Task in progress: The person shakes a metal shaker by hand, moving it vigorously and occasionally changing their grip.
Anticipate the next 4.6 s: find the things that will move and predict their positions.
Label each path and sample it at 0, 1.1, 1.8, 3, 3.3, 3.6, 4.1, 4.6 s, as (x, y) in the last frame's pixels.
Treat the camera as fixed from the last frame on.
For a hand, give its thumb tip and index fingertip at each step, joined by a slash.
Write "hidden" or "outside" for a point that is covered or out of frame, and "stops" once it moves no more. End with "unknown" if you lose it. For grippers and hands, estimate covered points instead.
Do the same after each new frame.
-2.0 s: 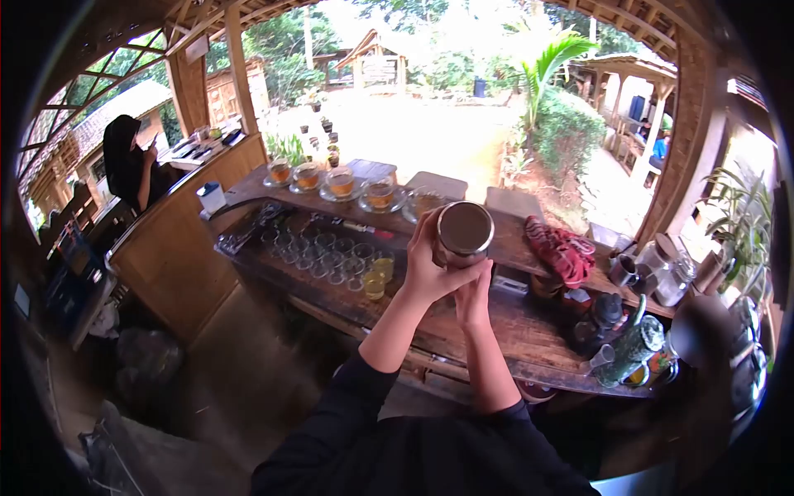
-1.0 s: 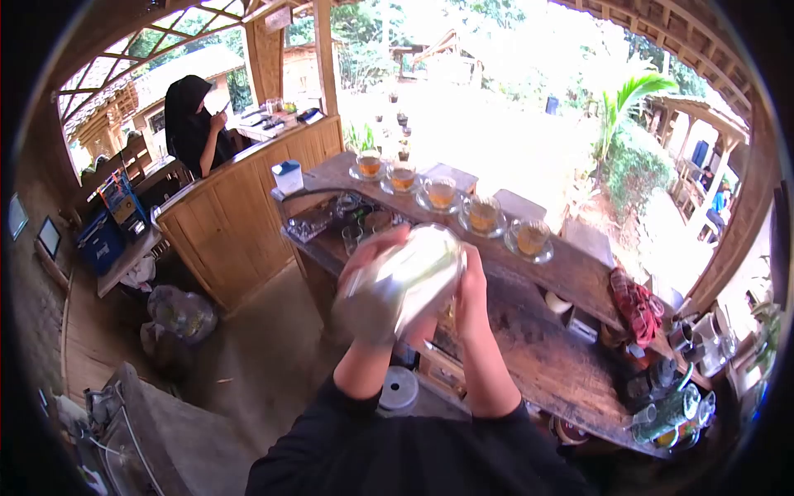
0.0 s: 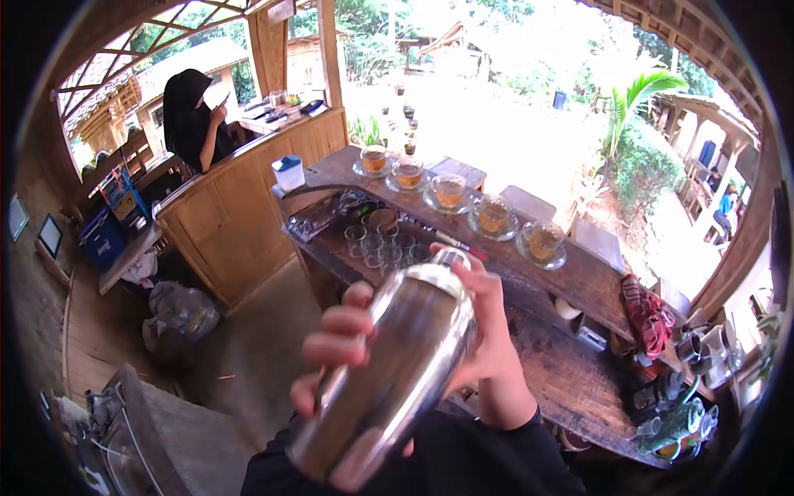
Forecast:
stainless steel cocktail shaker: (387, 370) (446, 301) (371, 414) (394, 452) (410, 367) (421, 325) (360, 387) (324, 435)
left hand: (415, 447)/(307, 407) (499, 335)/(434, 273) (386, 475)/(294, 478) outside/(323, 486) (428, 400)/(378, 301) (466, 401)/(387, 356) (383, 438)/(300, 372) outside/(227, 435)
right hand: (429, 396)/(453, 261) (495, 305)/(466, 258) (454, 431)/(427, 302) (483, 409)/(458, 308) (493, 327)/(457, 265) (475, 289)/(432, 271) (454, 337)/(427, 284) (402, 447)/(394, 321)

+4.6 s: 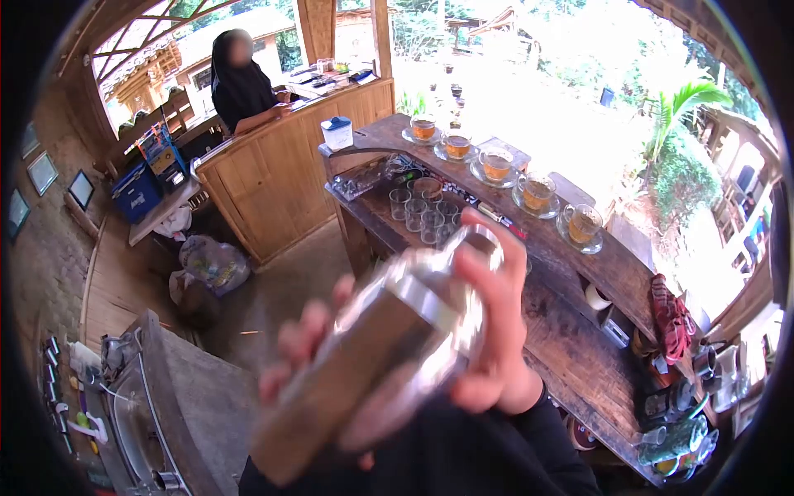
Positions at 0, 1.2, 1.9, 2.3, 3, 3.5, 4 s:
stainless steel cocktail shaker: (372, 357) (390, 381) (452, 281) (451, 273) (408, 283) (428, 229) (485, 352)
left hand: (357, 444)/(264, 349) (422, 453)/(330, 368) (471, 342)/(413, 269) (507, 349)/(414, 243) (438, 351)/(360, 239) (428, 300)/(376, 198) (520, 434)/(441, 346)
right hand: (447, 382)/(459, 244) (476, 319)/(445, 239) (527, 258)/(492, 237) (529, 298)/(486, 216) (485, 238)/(462, 193) (532, 256)/(500, 197) (569, 329)/(553, 239)

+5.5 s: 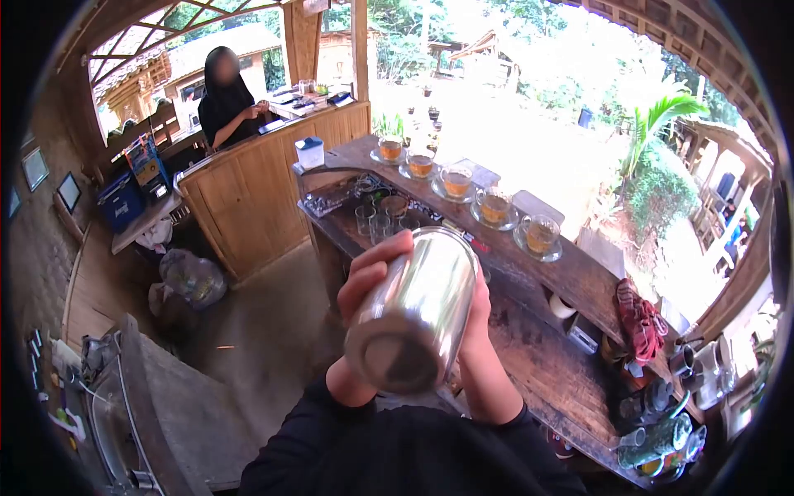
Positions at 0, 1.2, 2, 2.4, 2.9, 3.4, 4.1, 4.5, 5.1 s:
stainless steel cocktail shaker: (414, 308) (359, 239) (442, 283) (459, 280) (398, 315) (353, 305) (352, 217) (397, 261) (489, 387)
left hand: (446, 392)/(373, 271) (369, 277)/(323, 208) (481, 295)/(433, 215) (496, 335)/(444, 242) (405, 347)/(352, 300) (332, 305)/(305, 262) (362, 270)/(317, 180) (436, 299)/(369, 225) (477, 427)/(428, 440)
right hand: (480, 279)/(442, 242) (433, 220)/(417, 198) (510, 270)/(483, 224) (522, 273)/(502, 229) (476, 310)/(454, 218) (401, 302)/(417, 200) (420, 245)/(415, 197) (465, 253)/(449, 206) (546, 336)/(506, 257)

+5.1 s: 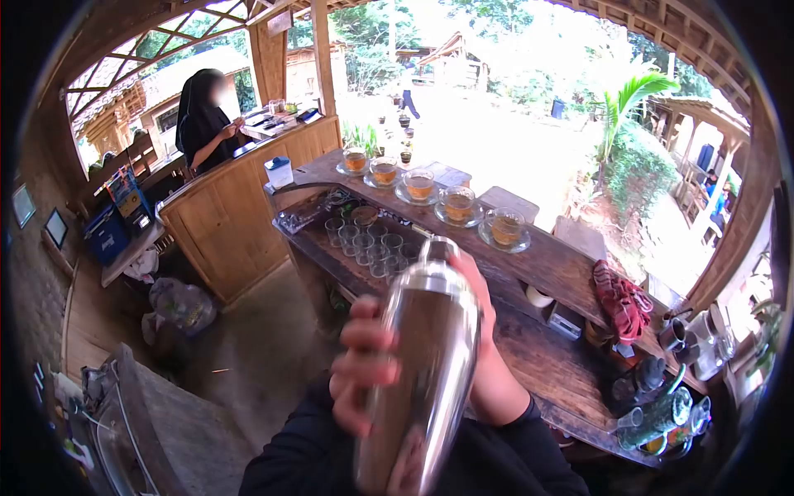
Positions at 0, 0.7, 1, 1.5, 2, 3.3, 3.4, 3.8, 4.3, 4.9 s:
stainless steel cocktail shaker: (419, 372) (435, 351) (408, 288) (347, 308) (343, 288) (466, 237) (520, 238) (663, 306) (727, 351) (706, 435)
left hand: (408, 411)/(348, 418) (492, 388)/(382, 339) (447, 314)/(373, 260) (348, 341)/(299, 301) (352, 345)/(286, 245) (420, 231)/(453, 207) (483, 212)/(522, 217) (629, 261)/(656, 286) (709, 307)/(727, 321) (734, 305)/(756, 362)
right hand: (480, 320)/(440, 248) (487, 294)/(460, 237) (469, 259)/(440, 226) (399, 270)/(402, 217) (413, 227)/(402, 204) (528, 300)/(566, 262) (550, 283)/(588, 269) (675, 316)/(707, 313) (727, 364)/(752, 348) (693, 443)/(711, 446)

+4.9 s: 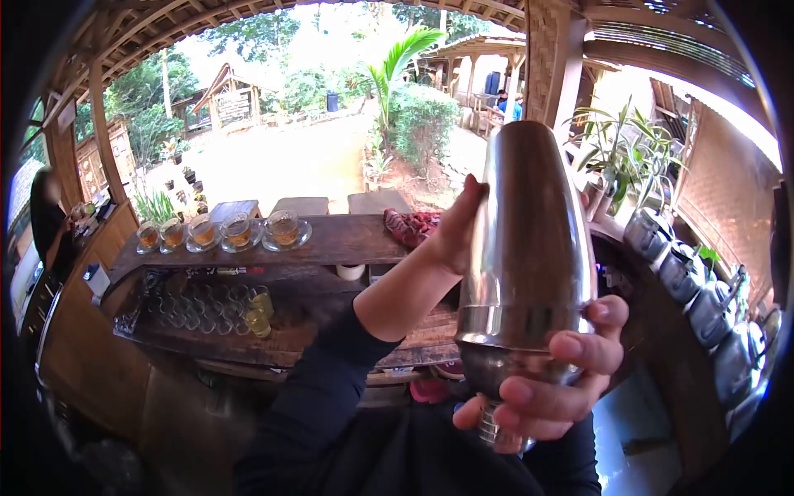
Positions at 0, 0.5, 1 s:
stainless steel cocktail shaker: (526, 273) (347, 242) (242, 195)
left hand: (467, 155)/(556, 182) (347, 153)/(381, 157) (234, 178)/(270, 167)
right hand: (496, 288)/(509, 276) (310, 305)/(298, 280) (212, 235)/(213, 183)

